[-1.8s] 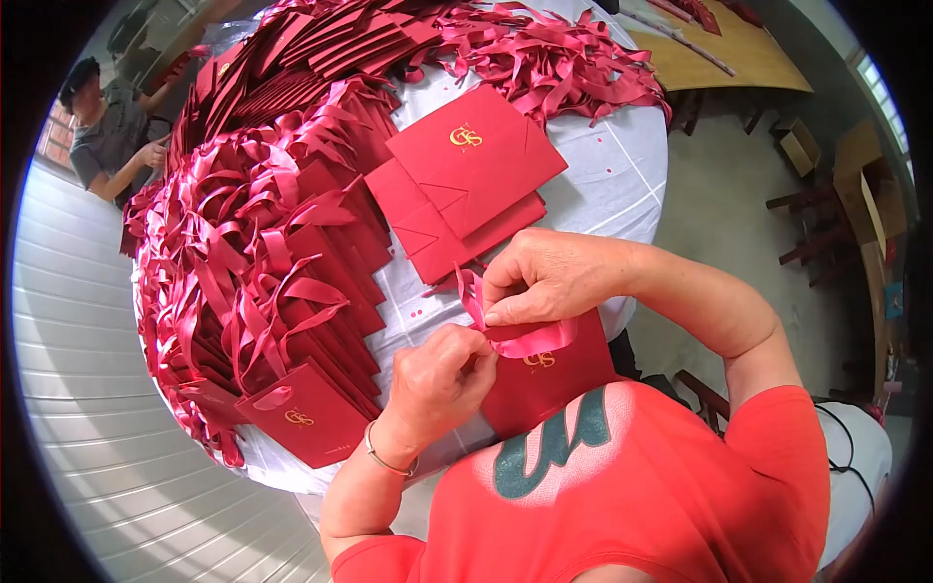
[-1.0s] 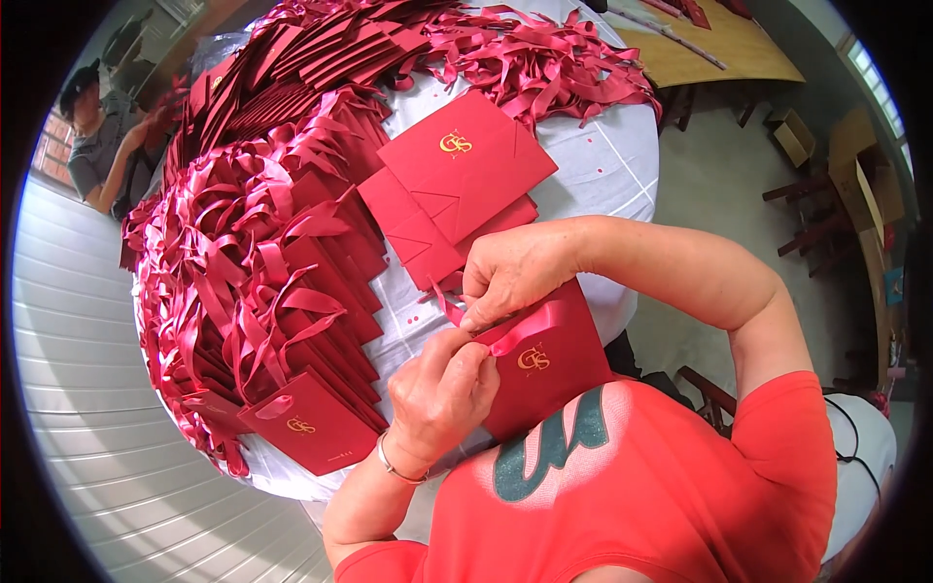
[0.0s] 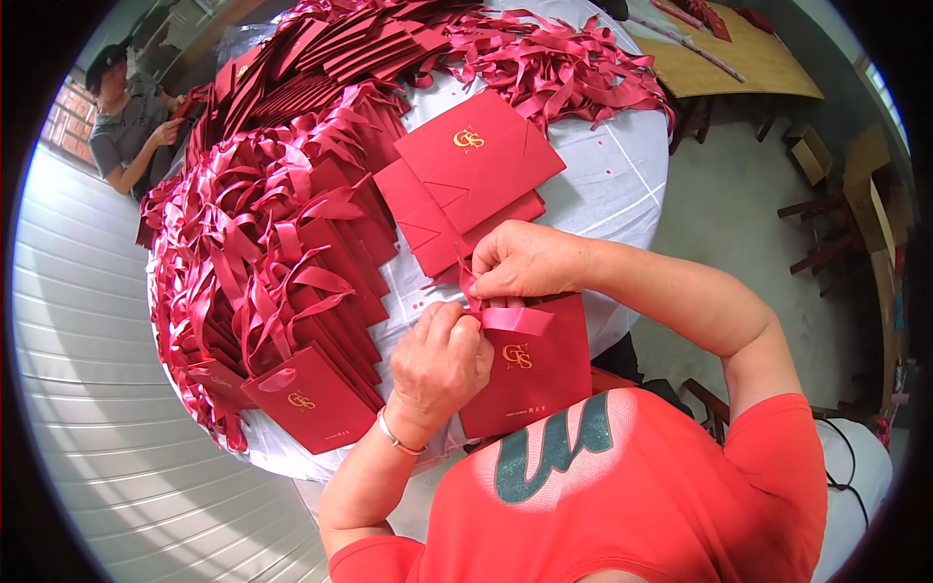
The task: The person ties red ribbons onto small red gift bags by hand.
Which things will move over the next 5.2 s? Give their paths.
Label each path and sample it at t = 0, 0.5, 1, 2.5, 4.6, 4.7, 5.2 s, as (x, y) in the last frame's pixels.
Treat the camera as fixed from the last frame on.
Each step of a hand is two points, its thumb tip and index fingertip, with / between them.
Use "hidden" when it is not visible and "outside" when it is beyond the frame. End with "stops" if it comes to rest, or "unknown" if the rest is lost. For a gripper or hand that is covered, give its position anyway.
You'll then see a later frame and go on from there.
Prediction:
red gift bag with gold logo: (520, 364) (519, 365) (520, 363) (470, 355) stops
left hand: (465, 332)/(464, 329) (470, 332)/(466, 327) (472, 333)/(469, 326) (498, 344)/(441, 273) (531, 406)/(477, 323) unknown
right hand: (471, 295)/(485, 300) (474, 289)/(483, 292) (490, 241)/(498, 252) (572, 285)/(566, 274) (572, 230)/(548, 220) (566, 225)/(551, 212) (559, 320)/(545, 303)

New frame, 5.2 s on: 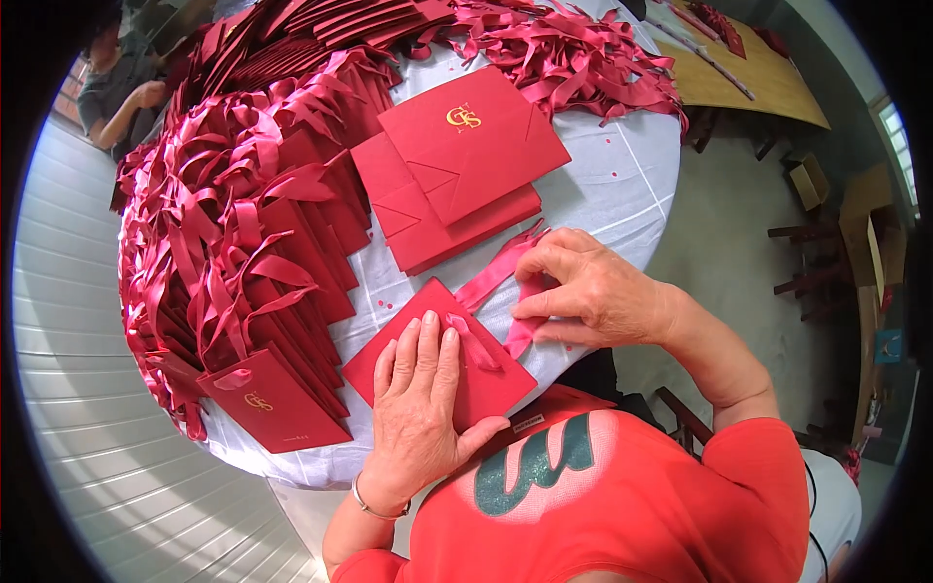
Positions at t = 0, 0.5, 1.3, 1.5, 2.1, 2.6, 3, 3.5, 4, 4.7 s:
red gift bag with gold logo: (440, 364) (439, 364) (438, 365) (439, 365) (437, 371) (437, 371) (303, 340) (381, 329) (372, 255) (188, 395)
red satin ribbon: (481, 309) (482, 309) (486, 314) (488, 312) (481, 318) (479, 315) (361, 273) (338, 241) (331, 168) (135, 381)
left hand: (504, 419)/(449, 333) (502, 415)/(450, 333) (507, 416)/(473, 339) (506, 417)/(477, 339) (510, 416)/(452, 331) (506, 427)/(458, 339) (323, 377)/(314, 319) (388, 372)/(358, 313) (382, 406)/(289, 375) (218, 475)/(194, 454)
right hand: (543, 333)/(529, 314) (548, 324)/(555, 311) (581, 298)/(578, 283) (581, 290)/(584, 277) (525, 296)/(513, 282) (519, 276)/(515, 261) (552, 238)/(546, 219) (457, 424)/(418, 281) (432, 331)/(397, 287) (444, 330)/(395, 269)

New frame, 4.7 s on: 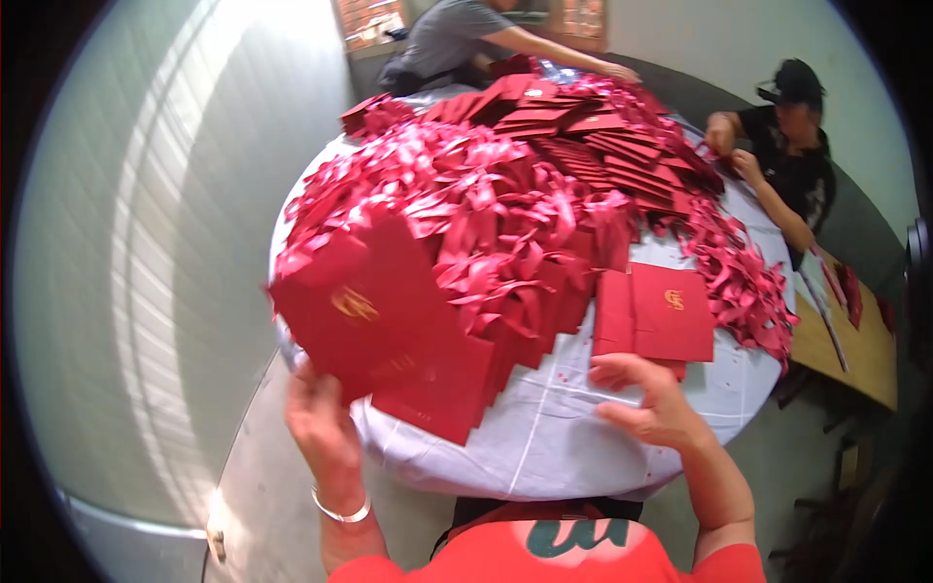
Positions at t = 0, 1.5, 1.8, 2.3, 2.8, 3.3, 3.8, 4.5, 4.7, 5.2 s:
red gift bag with gold logo: (364, 309) (334, 297) (339, 297) stops
red satin ribbon: (332, 255) (338, 274) (345, 272) hidden hidden hidden hidden hidden hidden hidden
red gift bag with gold logo: (672, 312) (672, 312) (672, 312) (667, 319) (654, 322) (653, 329) (655, 337) (609, 406) stops
left hand: (327, 379)/(320, 347) (351, 330)/(314, 296) (340, 343)/(312, 307) (566, 393)/(588, 357) (579, 402)/(600, 348) (586, 407)/(605, 341) (586, 404)/(599, 345) (586, 363)/(595, 333) (589, 378)/(599, 356) (596, 398)/(607, 375)
right hand: (596, 414)/(595, 359) (637, 368)/(637, 358) (683, 335)/(693, 317) (638, 362)/(667, 319) (625, 384)/(655, 323) (638, 380)/(657, 323) (638, 387)/(658, 331) (590, 466)/(591, 408) (583, 474)/(586, 411) (590, 441)/(597, 420)

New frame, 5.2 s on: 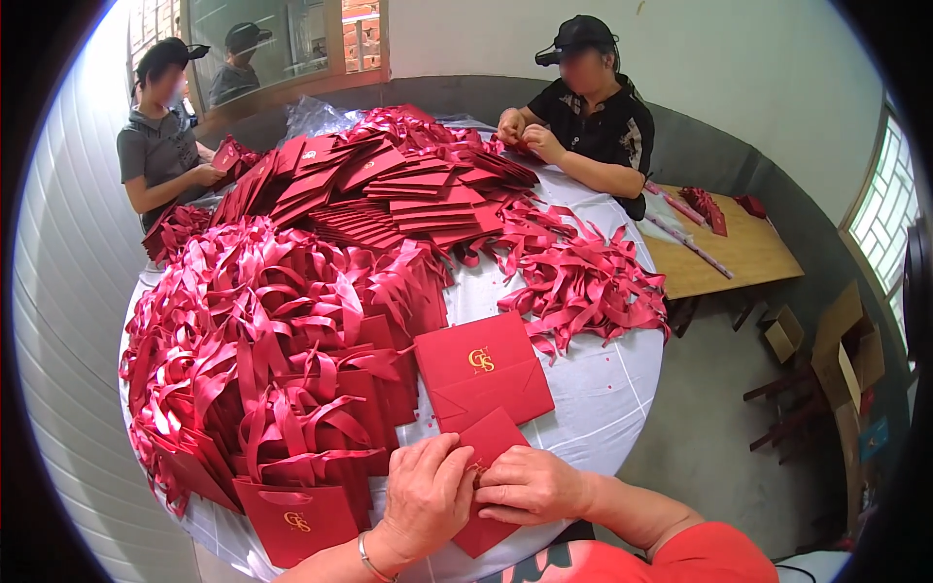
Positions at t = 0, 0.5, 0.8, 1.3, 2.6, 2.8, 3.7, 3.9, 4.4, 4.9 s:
red gift bag with gold logo: (481, 481) (487, 495) (499, 505) (503, 502) (497, 500) (502, 496) (499, 517) (493, 504) (478, 502) (485, 510)
red satin ribbon: hidden hidden hidden hidden (590, 316) (607, 298) (581, 447) (554, 457) (507, 529) (534, 448)
left hand: (469, 475)/(467, 452) (463, 472)/(452, 453) (470, 478)/(457, 463) (477, 479)/(462, 460) (484, 469)/(469, 447) (488, 465)/(472, 444) (487, 470)/(480, 463) (472, 460)/(465, 455) (462, 462)/(462, 457) (463, 470)/(476, 467)
right hand: (485, 515)/(480, 497) (484, 515)/(481, 504) (551, 392)/(553, 383) (587, 327)/(587, 321) (582, 321)/(585, 316) (595, 310)/(594, 304) (502, 458)/(504, 448) (511, 471)/(513, 460) (512, 537)/(510, 532) (537, 455)/(530, 442)

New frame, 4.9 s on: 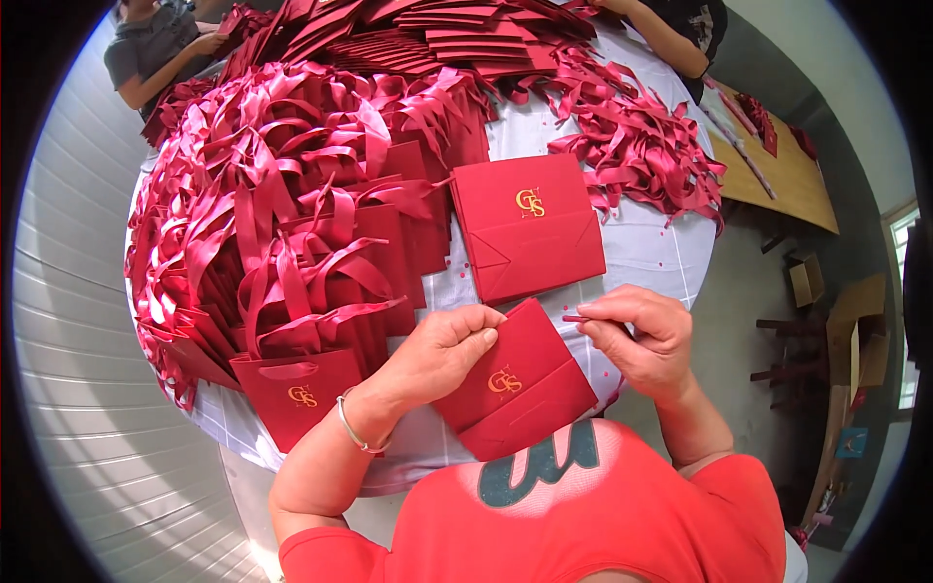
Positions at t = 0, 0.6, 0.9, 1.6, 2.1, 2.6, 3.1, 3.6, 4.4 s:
red gift bag with gold logo: (513, 385) (510, 384) (509, 385) (511, 388) (519, 396) (533, 399) stops
red satin ribbon: (583, 319) (531, 333) (522, 338) (507, 331) (568, 349) (576, 379) (552, 360) stops
left hand: (494, 334)/(508, 331) (492, 337)/(510, 331) (494, 336)/(510, 331) (499, 339)/(509, 327) (527, 355)/(516, 346) (540, 380)/(511, 380) (529, 359)/(503, 353) (537, 367)/(530, 347) (531, 357)/(525, 335)
right hand: (583, 328)/(580, 311) (542, 339)/(542, 330) (534, 344)/(532, 335) (520, 342)/(524, 333) (534, 324)/(528, 320) (522, 371)/(507, 351) (524, 245)/(521, 236) (516, 299)/(529, 309) (551, 296)/(558, 291)

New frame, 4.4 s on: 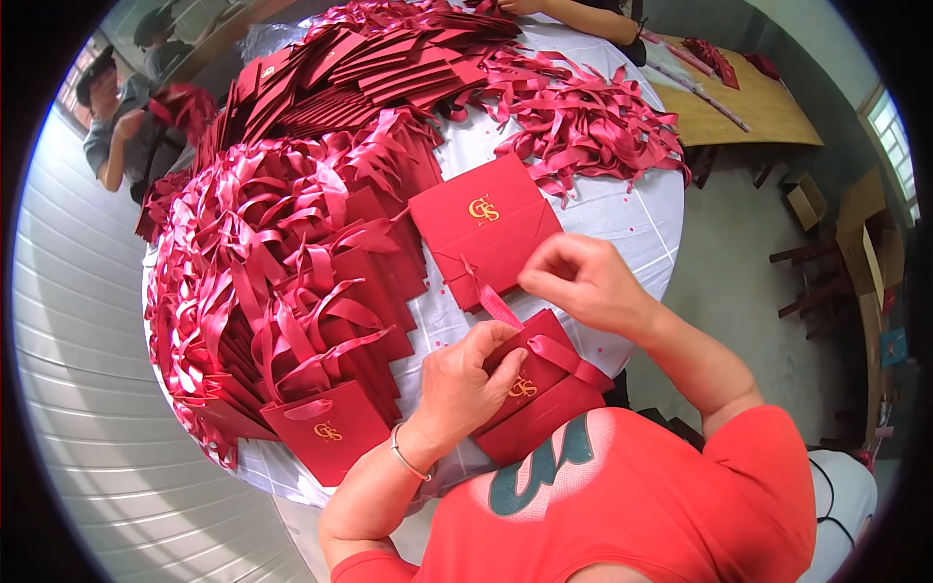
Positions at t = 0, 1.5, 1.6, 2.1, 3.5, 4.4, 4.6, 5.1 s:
red satin ribbon: (547, 347) (535, 332) (538, 338) (512, 334) (493, 331) (474, 329) (476, 326) (567, 375)
left hand: (522, 353)/(510, 334) (523, 338)/(509, 333) (518, 337)/(506, 329) (486, 356)/(492, 326) (463, 362)/(475, 353) (461, 366)/(477, 356) (463, 367)/(478, 354) (488, 385)/(472, 375)
right hand: (523, 292)/(530, 286) (609, 287)/(608, 275) (597, 281)/(598, 272) (519, 319)/(505, 313) (506, 371)/(511, 367) (488, 364)/(500, 348) (489, 362)/(500, 343) (492, 365)/(480, 368)

